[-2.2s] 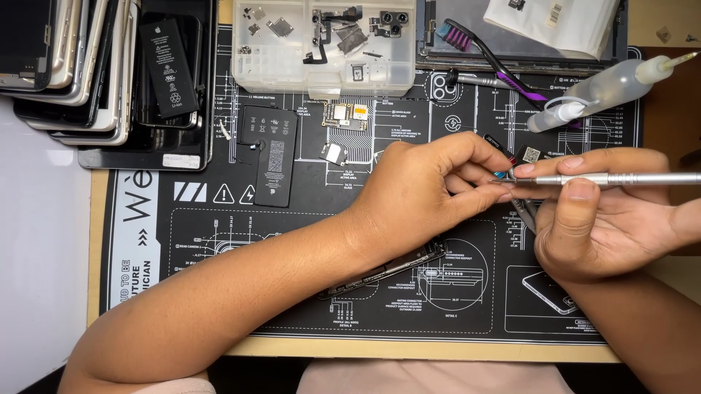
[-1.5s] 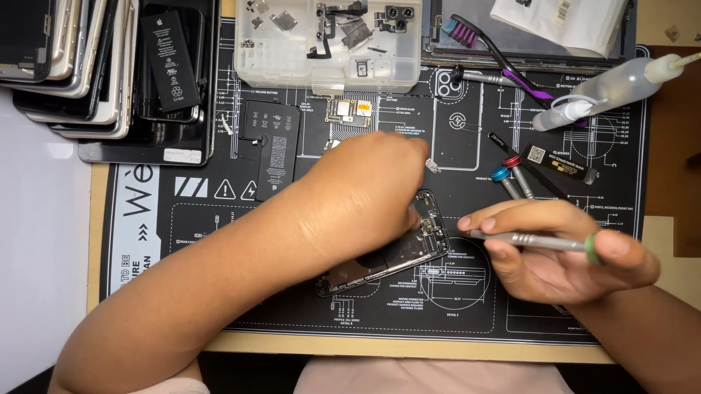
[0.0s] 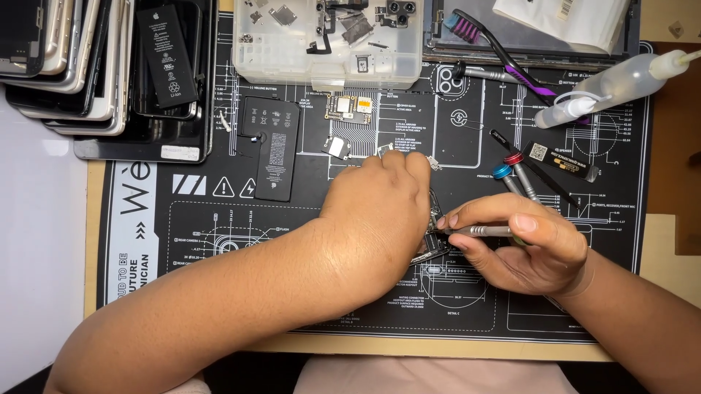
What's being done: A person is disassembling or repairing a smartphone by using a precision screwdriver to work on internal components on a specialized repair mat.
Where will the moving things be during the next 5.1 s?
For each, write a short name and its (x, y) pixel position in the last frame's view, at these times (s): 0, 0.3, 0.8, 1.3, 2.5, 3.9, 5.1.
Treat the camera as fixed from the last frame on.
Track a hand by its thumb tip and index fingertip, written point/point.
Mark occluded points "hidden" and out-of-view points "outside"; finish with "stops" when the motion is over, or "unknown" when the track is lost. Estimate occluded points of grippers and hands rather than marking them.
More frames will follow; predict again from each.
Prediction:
green-capped precision screwdriver: (486, 231) (486, 232) (478, 232) (472, 237) (463, 242) (459, 250) (458, 244)
left hand: (424, 248)/(403, 181) (423, 240)/(406, 184) (417, 220)/(407, 185) (407, 211)/(406, 187) stops
right hand: (458, 240)/(520, 220) (456, 241)/(517, 221) (450, 241)/(503, 222) (447, 247)/(497, 234) (449, 247)/(483, 248) (460, 253)/(475, 261) (454, 249)/(477, 251)

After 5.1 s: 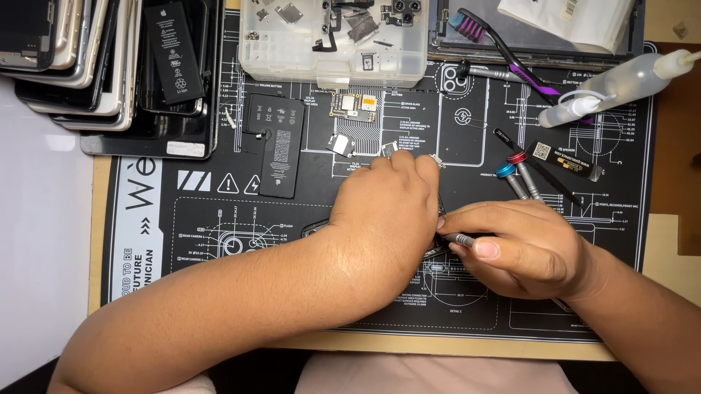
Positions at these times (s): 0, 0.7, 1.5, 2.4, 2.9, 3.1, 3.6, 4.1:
green-capped precision screwdriver: (463, 240) (509, 229) (501, 205) (437, 197) (446, 198) (463, 193) (476, 181) (477, 180)
left hand: (415, 207)/(412, 187) (377, 181)/(417, 170) (328, 192)/(337, 208) (330, 200)/(345, 198) (331, 205)/(346, 199) stops
right hand: (458, 244)/(483, 246) (490, 232)/(564, 228) (477, 209)/(497, 183) (433, 206)/(432, 195) (438, 207)/(441, 198) (453, 200)/(459, 191) (472, 187)/(474, 177) (471, 185)/(475, 177)

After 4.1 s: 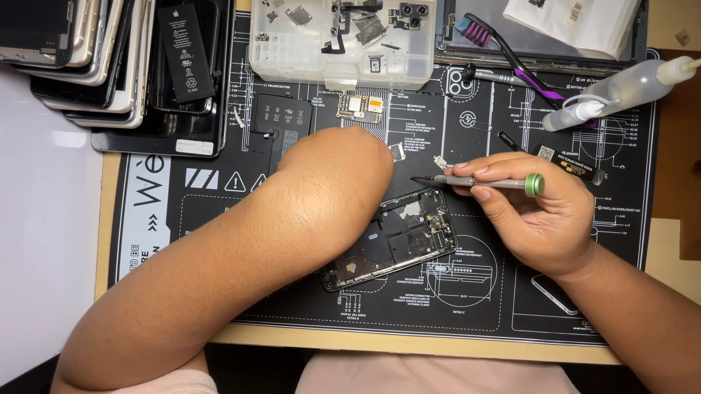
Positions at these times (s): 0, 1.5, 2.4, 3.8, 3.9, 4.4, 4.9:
green-capped precision screwdriver: (481, 183) (511, 187) (505, 190) (498, 192) stops
right hand: (475, 188)/(479, 180) (499, 195)/(524, 145) (499, 201)/(550, 146) (489, 200)/(530, 146) stops

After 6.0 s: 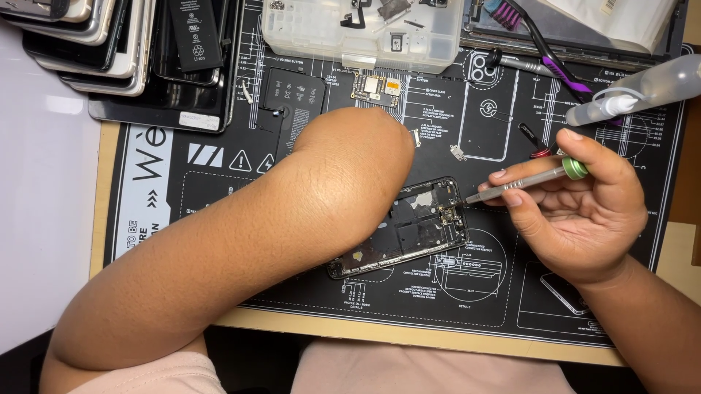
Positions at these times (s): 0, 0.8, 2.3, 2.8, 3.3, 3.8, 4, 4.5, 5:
green-capped precision screwdriver: (521, 184) (522, 185) (509, 215) (487, 231) (484, 230) (490, 226) (491, 225) (491, 222) (488, 220)
left hand: (342, 197)/(365, 198) (347, 188)/(366, 198) (425, 193)/(432, 197) (435, 186)/(435, 199) (439, 194)/(432, 203) (431, 194)/(425, 203) (423, 195)/(423, 207) (435, 193)/(425, 200) (440, 195)/(426, 199)
right hand: (511, 193)/(562, 137) (511, 194)/(562, 140) (492, 226)/(555, 191) (469, 232)/(512, 226) (464, 233)/(501, 225) (467, 230)/(512, 220) (466, 230)/(518, 216) (465, 229)/(518, 213) (468, 226)/(514, 217)

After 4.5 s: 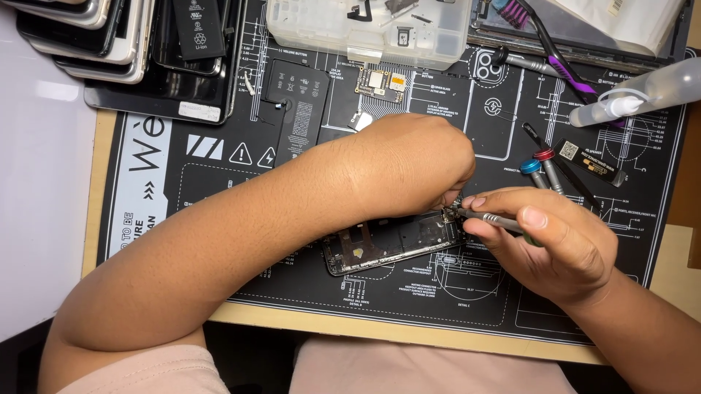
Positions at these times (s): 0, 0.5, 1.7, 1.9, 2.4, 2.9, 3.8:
left hand: (439, 192)/(429, 198) (444, 193)/(429, 198) (441, 191)/(430, 199) (438, 191)/(431, 201) (439, 192)/(425, 198) (438, 187)/(426, 193) (414, 164)/(436, 172)
right hand: (470, 228)/(527, 212) (473, 225)/(524, 216) (465, 228)/(519, 220) (465, 225)/(524, 217) (463, 226)/(521, 216) (470, 225)/(524, 217) (486, 223)/(529, 221)

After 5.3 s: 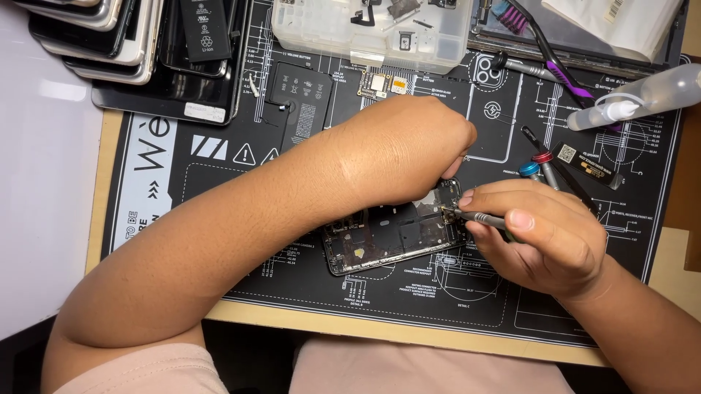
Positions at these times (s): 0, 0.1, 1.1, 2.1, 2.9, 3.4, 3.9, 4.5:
green-capped precision screwdriver: hidden hidden hidden (604, 166) (593, 155) stops
blue-capped precision screwdriver: (536, 177) (536, 177) (536, 177) (536, 177) (536, 177) (554, 193) (616, 165) (499, 160)
left hand: (418, 158)/(439, 174) (416, 159)/(438, 175) (417, 161)/(437, 176) (371, 211)/(392, 215) (418, 262)/(426, 210) (434, 276)/(435, 209) (355, 276)/(385, 247) (355, 204)/(365, 185)
right hand: (474, 221)/(514, 218) (470, 221)/(514, 216) (473, 228)/(511, 218) (579, 194)/(585, 160) (594, 171)/(589, 155) (533, 200)/(554, 202) (536, 191)/(526, 188) (464, 171)/(467, 160)

